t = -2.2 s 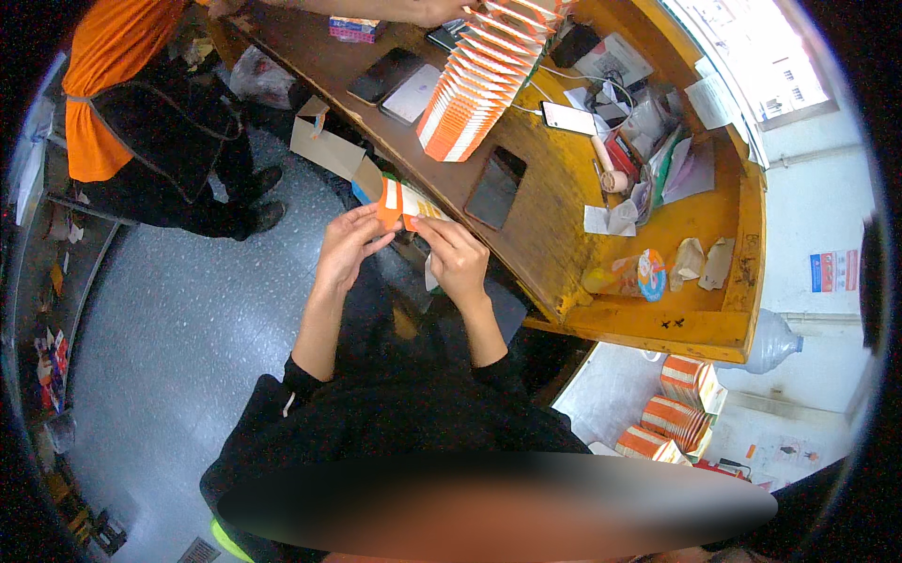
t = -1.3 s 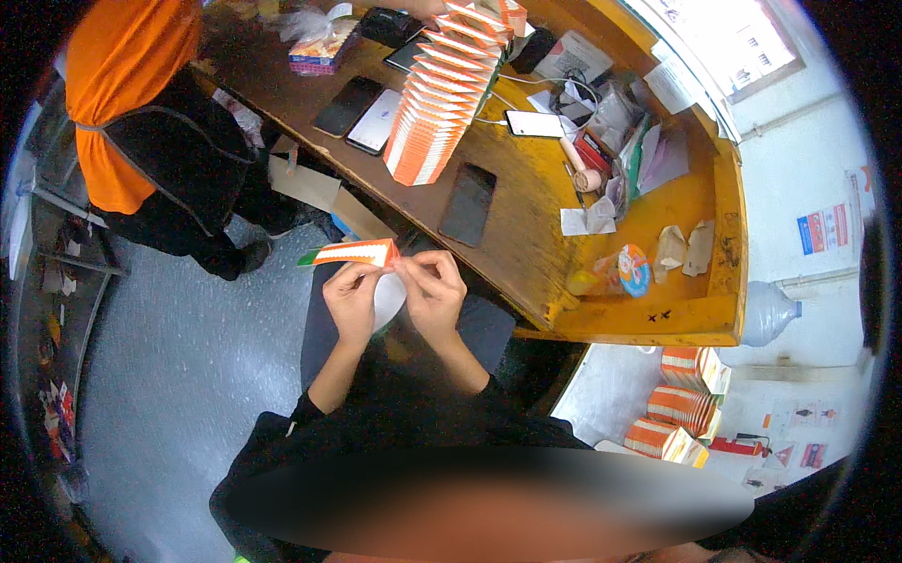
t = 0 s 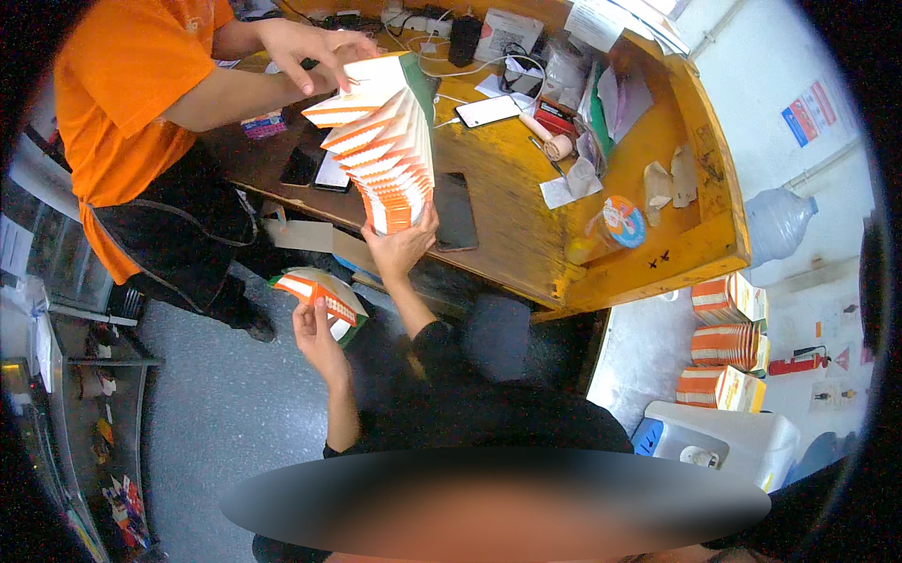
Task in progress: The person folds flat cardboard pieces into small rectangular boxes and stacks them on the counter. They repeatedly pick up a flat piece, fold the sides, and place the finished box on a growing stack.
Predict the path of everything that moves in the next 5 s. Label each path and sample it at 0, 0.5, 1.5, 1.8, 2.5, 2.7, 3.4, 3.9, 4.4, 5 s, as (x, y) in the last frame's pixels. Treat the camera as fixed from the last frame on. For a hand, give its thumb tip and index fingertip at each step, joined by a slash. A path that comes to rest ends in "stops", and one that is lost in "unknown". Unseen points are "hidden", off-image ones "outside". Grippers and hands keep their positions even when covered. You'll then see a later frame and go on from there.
orange and white striped cardboard box blank: (323, 298) (328, 285) (327, 281) (332, 278) (336, 262) (351, 251) (333, 262) (346, 290) (333, 271) (343, 299)
stack of nested orange and white boxes: (383, 144) (400, 138) (407, 157) (409, 162) (398, 153) (402, 146) (391, 141) (397, 137) stops
left hand: (318, 301)/(316, 296) (329, 289)/(327, 287) (337, 285)/(332, 278) (335, 285)/(330, 275) (354, 274)/(345, 255) (350, 272)/(343, 253) (353, 266)/(344, 254) (359, 275)/(358, 267) (361, 282)/(358, 268) (371, 292)/(367, 284)
right hand: (373, 220)/(429, 201) (433, 207)/(502, 193) (399, 188)/(407, 171) (408, 196)/(409, 174) (412, 113)/(419, 103) (412, 89)/(418, 79) (395, 99)/(400, 95) (371, 267)/(370, 257) (370, 280)/(370, 266) (389, 290)/(382, 279)

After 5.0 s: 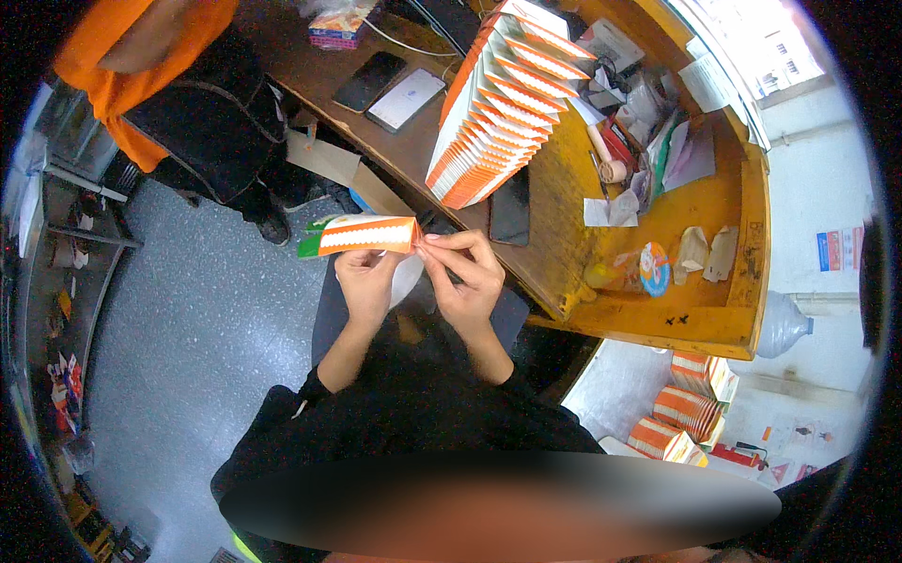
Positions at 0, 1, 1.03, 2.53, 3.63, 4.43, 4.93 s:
orange and white striped cardboard box blank: (372, 243) (386, 188) (386, 189) (369, 293) (357, 293) (371, 287) (426, 299)
left hand: (400, 246)/(398, 236) (402, 259)/(410, 244) (407, 266)/(417, 251) (418, 298)/(421, 303) (403, 275)/(411, 276) (412, 281)/(419, 275) (444, 312)/(447, 307)
right hand: (425, 252)/(425, 238) (466, 227)/(444, 210) (479, 220)/(448, 205) (432, 301)/(430, 290) (424, 278)/(419, 276) (430, 279)/(429, 275) (461, 321)/(462, 316)

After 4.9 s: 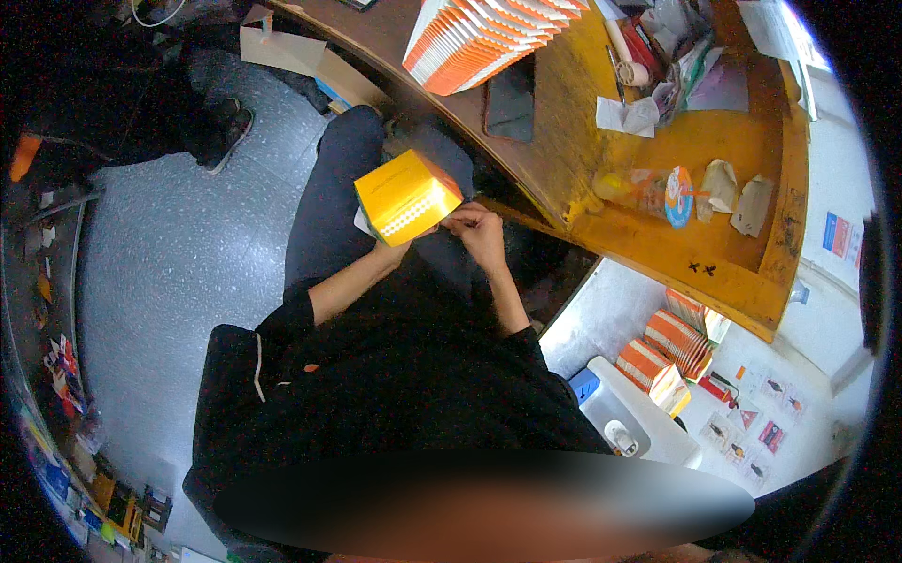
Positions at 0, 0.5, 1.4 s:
orange and white striped cardboard box blank: (406, 198) (392, 190) (360, 177)
left hand: (427, 212)/(430, 206) (432, 215)/(434, 212) (375, 165)/(391, 168)
right hand: (447, 223)/(448, 217) (446, 220)/(446, 212) (423, 200)/(431, 161)

